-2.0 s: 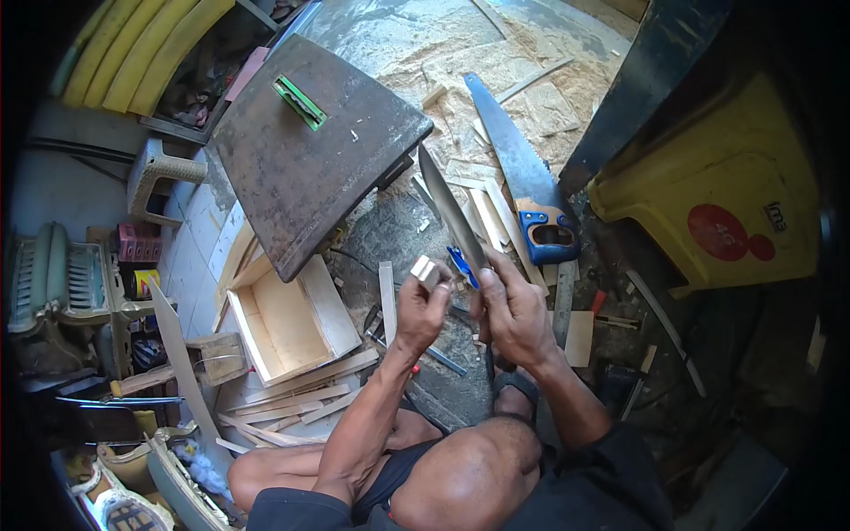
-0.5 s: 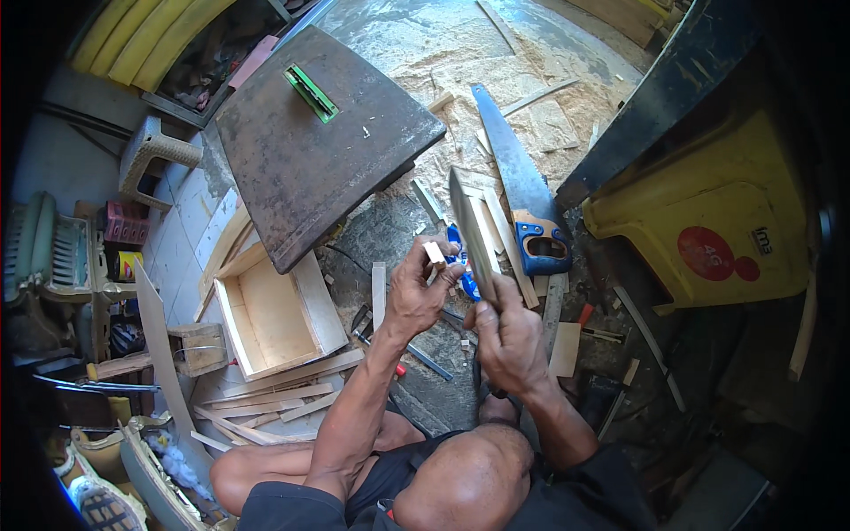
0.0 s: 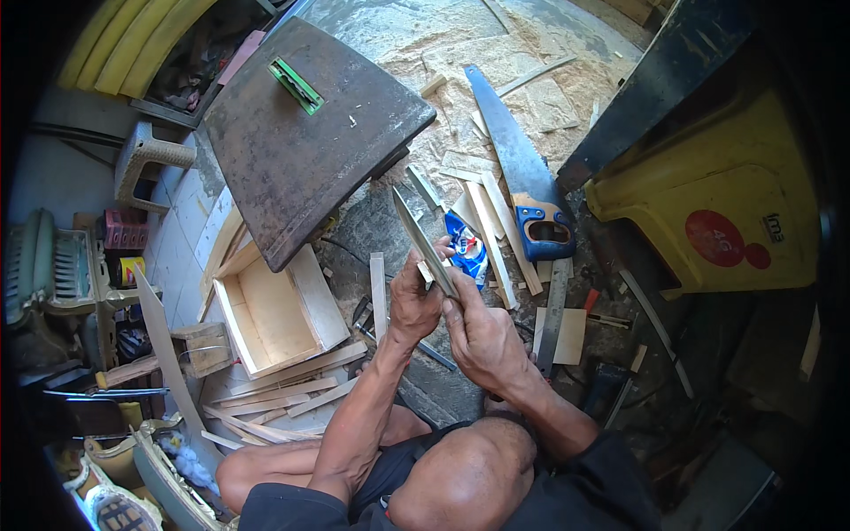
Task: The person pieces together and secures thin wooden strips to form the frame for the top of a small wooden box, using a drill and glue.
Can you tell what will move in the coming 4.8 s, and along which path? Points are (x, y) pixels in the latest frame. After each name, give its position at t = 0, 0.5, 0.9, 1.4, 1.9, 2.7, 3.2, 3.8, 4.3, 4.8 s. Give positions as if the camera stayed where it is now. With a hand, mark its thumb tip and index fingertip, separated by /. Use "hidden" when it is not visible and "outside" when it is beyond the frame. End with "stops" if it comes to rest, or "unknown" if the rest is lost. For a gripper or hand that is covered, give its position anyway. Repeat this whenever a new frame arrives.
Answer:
long knife with black handle: (429, 252) (471, 242) (435, 257) (434, 258) (423, 266) (418, 256) (416, 268) (426, 241) (414, 259) (421, 258)
left hand: (459, 282)/(445, 255) (452, 275)/(448, 251) (455, 281)/(448, 258) (452, 287)/(444, 263) (444, 283)/(437, 264) (439, 261)/(432, 239) (442, 277)/(431, 255) stops
right hand: (449, 307)/(451, 268) (464, 307)/(472, 267) (456, 316)/(461, 276) (452, 321)/(461, 273) (449, 323)/(453, 274) (453, 328)/(454, 276) (448, 330)/(450, 277) (456, 308)/(459, 267) (442, 316)/(443, 277) (445, 312)/(448, 270)

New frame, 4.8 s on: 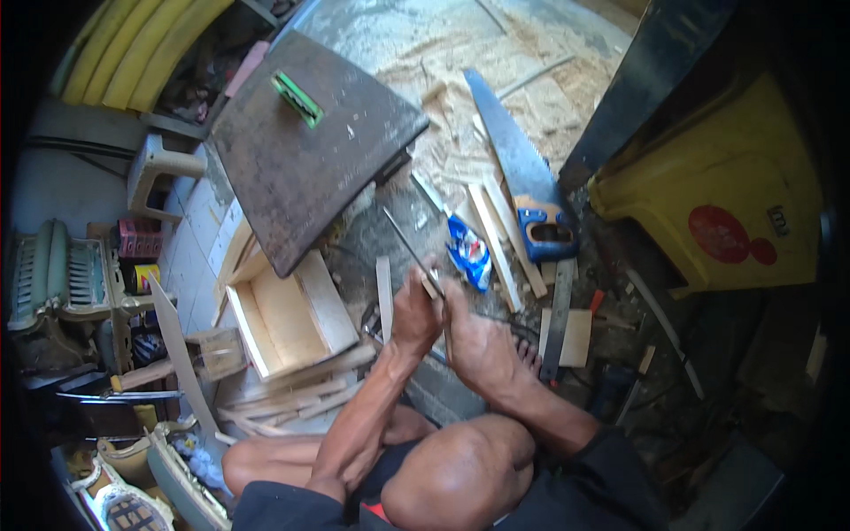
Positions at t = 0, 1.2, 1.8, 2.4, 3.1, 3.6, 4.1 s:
long knife with black handle: (418, 260) (540, 219) (470, 234) (455, 224) (415, 234) (402, 242) (403, 243)
notched wooden strip: (430, 285) (446, 264) (430, 278) (427, 266) (424, 264) (422, 270) (424, 272)
left hand: (441, 282)/(431, 257) (385, 249)/(409, 255) (446, 270)/(430, 236) (443, 262)/(429, 238) (447, 281)/(447, 261) (442, 278)/(443, 266) (443, 273)/(445, 268)
right hand: (444, 313)/(445, 272) (495, 280)/(500, 256) (445, 289)/(459, 251) (457, 279)/(457, 246) (437, 293)/(436, 250) (430, 296)/(426, 251) (432, 304)/(430, 260)

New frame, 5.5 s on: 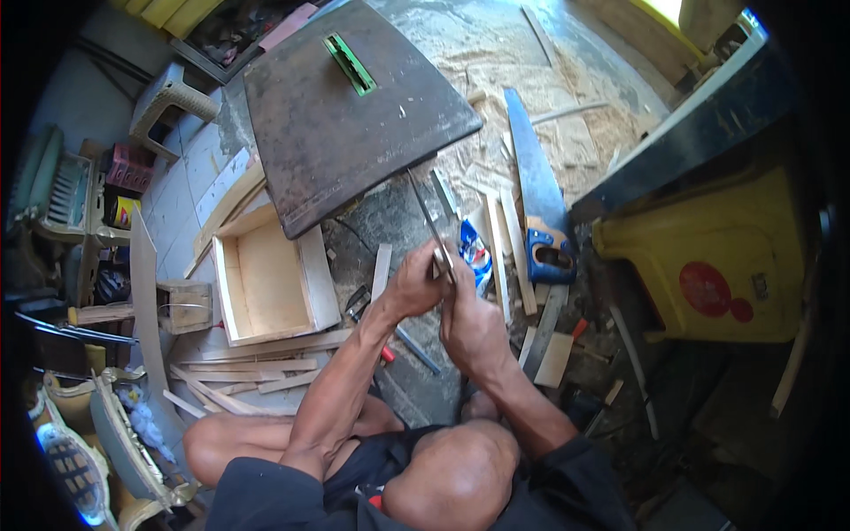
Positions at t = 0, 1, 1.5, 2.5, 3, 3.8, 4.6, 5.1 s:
long knife with black handle: (433, 232) (463, 230) (454, 228) (456, 234) (460, 238) (478, 254) (553, 278) (566, 246)
notched wooden strip: (437, 265) (454, 258) (456, 264) (460, 265) (465, 271) (468, 274) (441, 238) (367, 139)
left hand: (454, 273)/(452, 264) (464, 267)/(455, 252) (465, 269)/(460, 253) (464, 271)/(466, 255) (463, 277)/(470, 255) (469, 283)/(473, 262) (462, 246)/(449, 219) (413, 135)/(414, 104)
right hand: (447, 292)/(454, 252) (472, 291)/(482, 252) (463, 283)/(472, 250) (476, 290)/(483, 257) (476, 296)/(483, 266) (492, 312)/(503, 280) (537, 307)/(559, 273) (551, 292)/(561, 264)

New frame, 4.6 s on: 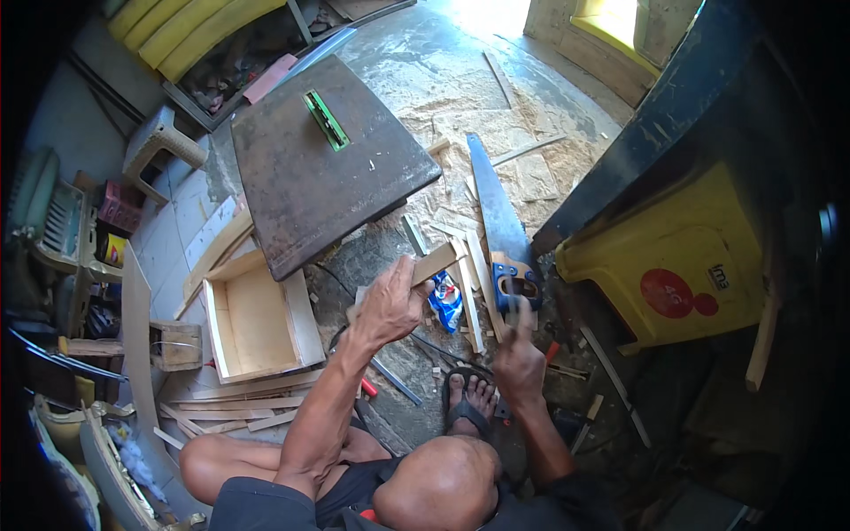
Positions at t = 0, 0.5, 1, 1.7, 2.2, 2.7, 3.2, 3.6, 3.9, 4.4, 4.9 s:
long knife with black handle: (511, 303) (517, 271) (524, 230) (524, 230) (524, 230) (524, 230) hidden hidden hidden hidden hidden
notched wooden strip: (409, 276) (341, 190) (349, 187) (347, 194) (354, 186) (361, 187) (361, 180) (305, 313) (332, 370) (354, 338) (368, 344)
hand saw with blue handle: (502, 223) (502, 223) (502, 219) (465, 220) (481, 231) (467, 164) (493, 213) (485, 220) stops
left hand: (428, 281)/(415, 259) (381, 185)/(381, 157) (404, 172)/(396, 154) (408, 171)/(404, 155) (412, 164)/(410, 152) (413, 173)/(411, 157) (401, 166)/(406, 148) (334, 283)/(320, 254) (334, 314)/(325, 298) (348, 296)/(350, 287) (376, 306)/(376, 300)
right hand: (504, 332)/(521, 299) (520, 319)/(526, 293) (507, 308)/(517, 305) (500, 325)/(504, 320) (506, 338)/(509, 322) (495, 257)/(497, 248) (496, 291)/(496, 275) (403, 339)/(411, 335) (364, 327)/(380, 318) (373, 334)/(371, 313) (415, 312)/(421, 299)

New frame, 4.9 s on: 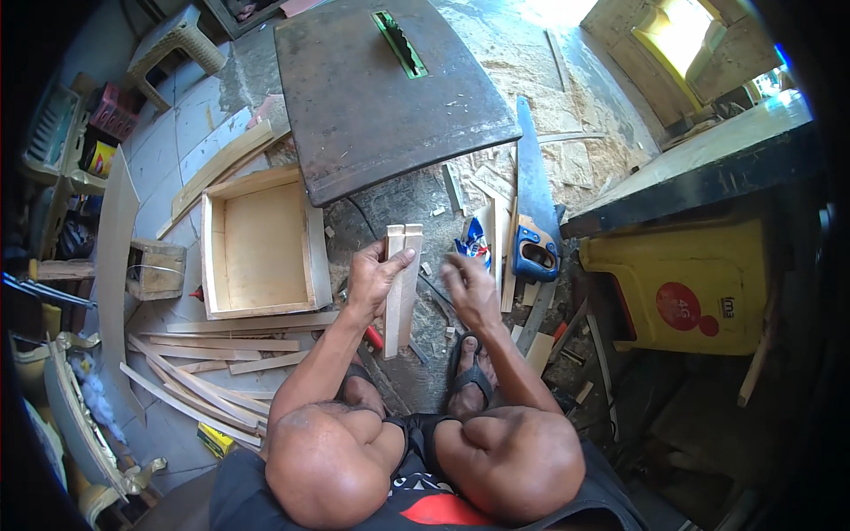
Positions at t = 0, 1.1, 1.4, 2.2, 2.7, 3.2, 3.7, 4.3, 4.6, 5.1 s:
notched wooden strip: (393, 292) (389, 254) (382, 263) (393, 257) (383, 269) (356, 283) (398, 274) (383, 303) stops
notched wooden strip: (409, 288) (447, 277) (440, 283) (462, 290) (448, 309) (452, 316) (438, 292) stops
blue and white glue pouch: (474, 247) (474, 247) (474, 247) (474, 247) (474, 247) (474, 247) (471, 244) (479, 268) (464, 265) (447, 268)
left hand: (411, 253)/(409, 246) (411, 256)/(410, 236) (406, 269)/(397, 244) (417, 268)/(412, 242) (418, 278)/(414, 251) (422, 278)/(418, 251) (422, 271)/(415, 255) (421, 259)/(429, 256) (420, 265)/(426, 254) (428, 269)/(434, 263)
right hand: (450, 267)/(456, 254) (460, 301)/(458, 273) (453, 307)/(448, 278) (477, 299)/(465, 287) (462, 303)/(447, 290) (457, 302)/(442, 291) (459, 257)/(484, 238) (474, 254)/(477, 243) (448, 259)/(458, 234) (451, 277)/(453, 256)

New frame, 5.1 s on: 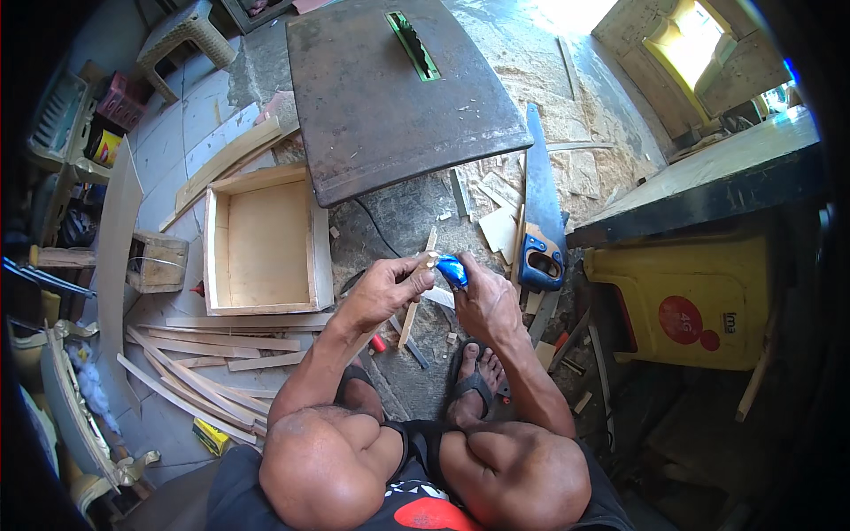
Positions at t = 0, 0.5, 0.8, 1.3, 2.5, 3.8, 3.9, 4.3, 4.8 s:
notched wooden strip: (392, 305) (394, 305) (395, 305) (393, 305) (372, 274) (429, 259) (420, 256) (412, 262) (402, 262)
notched wooden strip: (442, 297) (442, 297) (442, 297) (442, 297) (463, 275) (567, 303) (568, 295) (545, 294) (523, 291)
blue and white glue pouch: (454, 273) (456, 274) (458, 275) (455, 278) (497, 269) stops
dark blue nail gun: hidden hidden hidden hidden hidden (540, 416) (539, 420) (591, 373) (566, 298)
left hand: (436, 274)/(442, 268) (440, 278)/(445, 265) (441, 280)/(446, 264) (437, 286)/(438, 260) (432, 274)/(424, 235) (483, 285)/(498, 256) (486, 288)/(501, 261) (489, 297)/(501, 269) (489, 298)/(498, 272)
right hand: (457, 283)/(461, 261) (461, 284)/(464, 269) (462, 283)/(466, 272) (463, 287)/(466, 276) (447, 287)/(448, 253) (532, 416)/(542, 416) (521, 428)/(531, 428) (580, 398)/(579, 387) (570, 326)/(576, 307)

